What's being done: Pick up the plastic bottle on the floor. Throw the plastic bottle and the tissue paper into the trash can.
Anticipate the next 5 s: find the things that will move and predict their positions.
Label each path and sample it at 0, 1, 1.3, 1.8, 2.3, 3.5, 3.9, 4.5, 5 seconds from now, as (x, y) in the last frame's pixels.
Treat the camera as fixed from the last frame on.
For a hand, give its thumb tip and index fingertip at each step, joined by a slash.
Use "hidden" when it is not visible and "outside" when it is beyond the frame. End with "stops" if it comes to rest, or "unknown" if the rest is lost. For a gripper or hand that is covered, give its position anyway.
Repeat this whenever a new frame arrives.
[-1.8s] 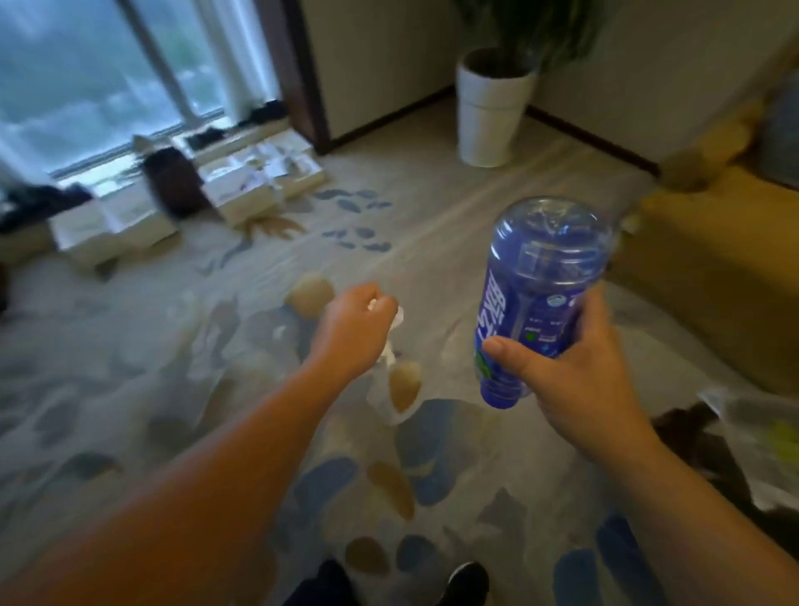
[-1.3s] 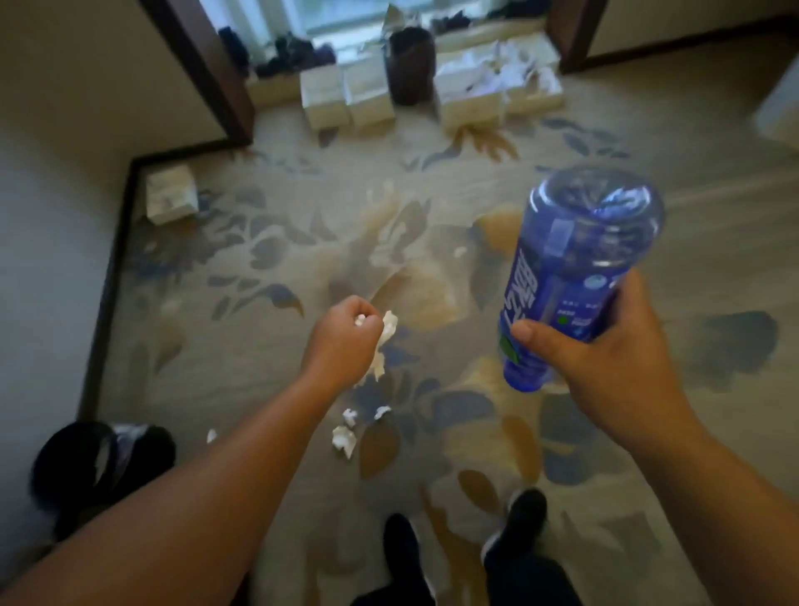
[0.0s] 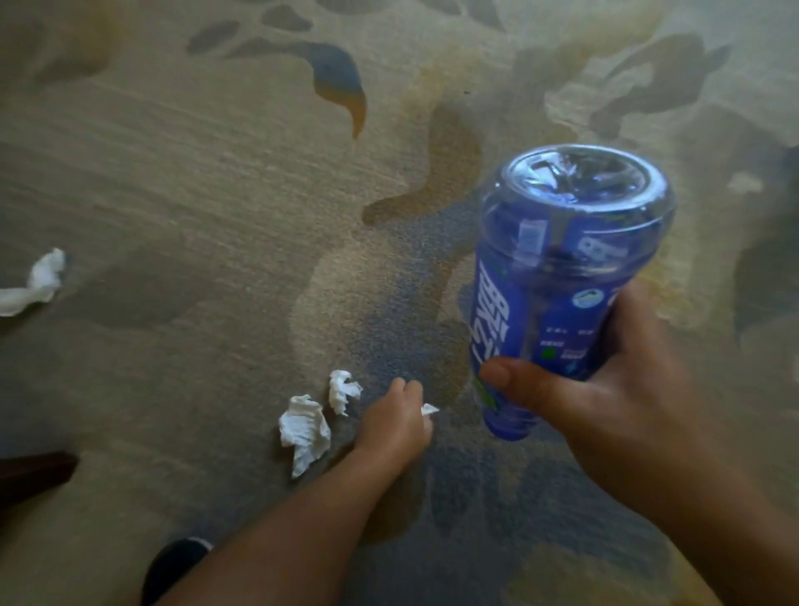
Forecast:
dark blue plastic bottle: (556, 290) (351, 268) (292, 263) hidden hidden hidden outside outside outside
bunch of crumpled white tissues: hidden hidden (272, 403) outside hidden hidden hidden outside outside
long twisted white tissue: (35, 285) (35, 285) (35, 285) (35, 285) (35, 285) (35, 285) (46, 265) hidden hidden
left hand: (425, 411)/(417, 398) (321, 438)/(312, 417) (272, 400)/(271, 382) outside unknown
right hand: (501, 385)/(538, 265) (263, 375)/(311, 241) (151, 387)/(242, 244) unknown

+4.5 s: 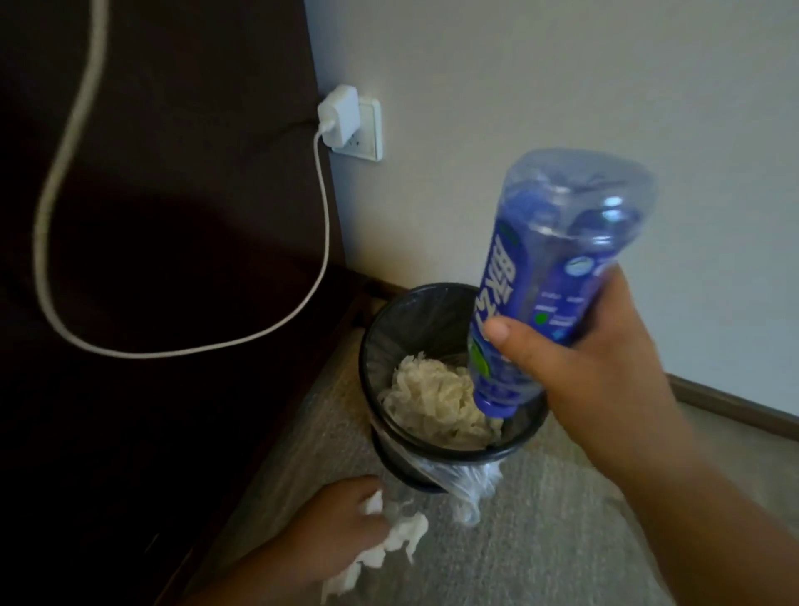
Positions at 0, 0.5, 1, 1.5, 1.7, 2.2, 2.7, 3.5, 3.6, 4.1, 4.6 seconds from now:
dark blue plastic bottle: (549, 281) (446, 405) (446, 405) (446, 405) (446, 405) (446, 405) (446, 405) (446, 405) (446, 405) (446, 405) hidden
bunch of crumpled white tissues: (385, 535) (356, 448) (455, 330) hidden hidden hidden (452, 341) (452, 341) (452, 341) hidden hidden
left hand: (387, 519)/(375, 519) (357, 398)/(381, 413) (460, 317)/(460, 300) (474, 349)/(481, 350) (499, 299)/(511, 293) unknown
right hand: (476, 334)/(536, 264) (496, 422)/(536, 338) (613, 404)/(631, 330) (644, 420)/(662, 349) outside unknown

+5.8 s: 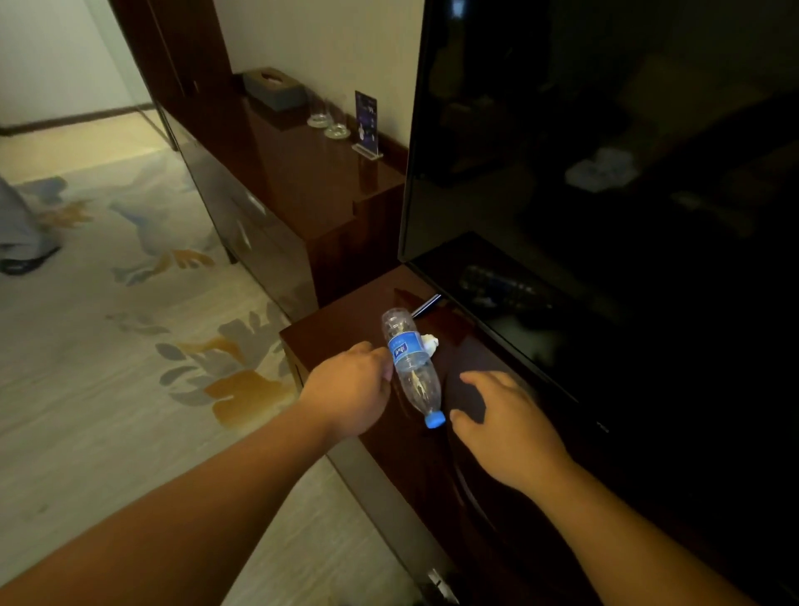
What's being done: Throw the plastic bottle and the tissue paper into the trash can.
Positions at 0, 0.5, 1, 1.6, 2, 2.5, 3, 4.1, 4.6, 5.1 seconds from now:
clear water bottle with blue label: (412, 365) (412, 365) (404, 347) (457, 336) (472, 358) (536, 455) hidden hidden hidden outside
small white tissue wad: (429, 344) (429, 344) (429, 344) (427, 347) (427, 356) (453, 406) outside hidden outside outside
left hand: (383, 373)/(389, 376) (374, 312)/(378, 316) (355, 305)/(359, 310) (419, 342)/(433, 327) (428, 352)/(428, 345) (455, 410)/(461, 423) outside unknown
right hand: (451, 404)/(463, 361) (428, 338)/(436, 314) (379, 356)/(421, 340) (433, 341)/(471, 332) (447, 366)/(491, 351) (488, 486)/(563, 462) unknown

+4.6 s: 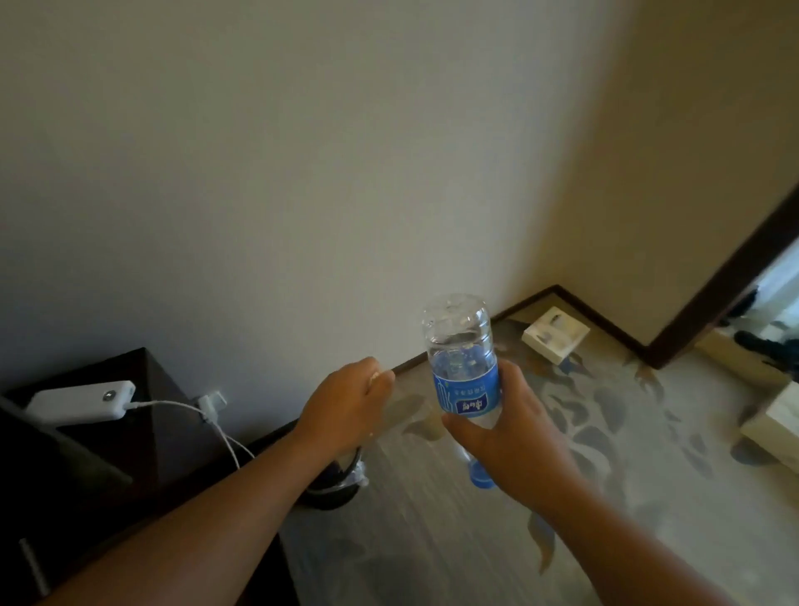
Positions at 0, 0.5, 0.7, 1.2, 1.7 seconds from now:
clear water bottle with blue label: (466, 379) (366, 322) (359, 328) (340, 366) (314, 412)
small white tissue wad: (351, 474) (328, 372) (318, 388) (324, 421) hidden
left hand: (391, 369)/(371, 395) (332, 372)/(329, 367) (335, 391)/(328, 385) (331, 414)/(316, 417) (304, 435)/(290, 434)
right hand: (441, 413)/(474, 357) (363, 346)/(365, 318) (358, 353)/(356, 326) (340, 389)/(339, 367) (321, 426)/(316, 400)

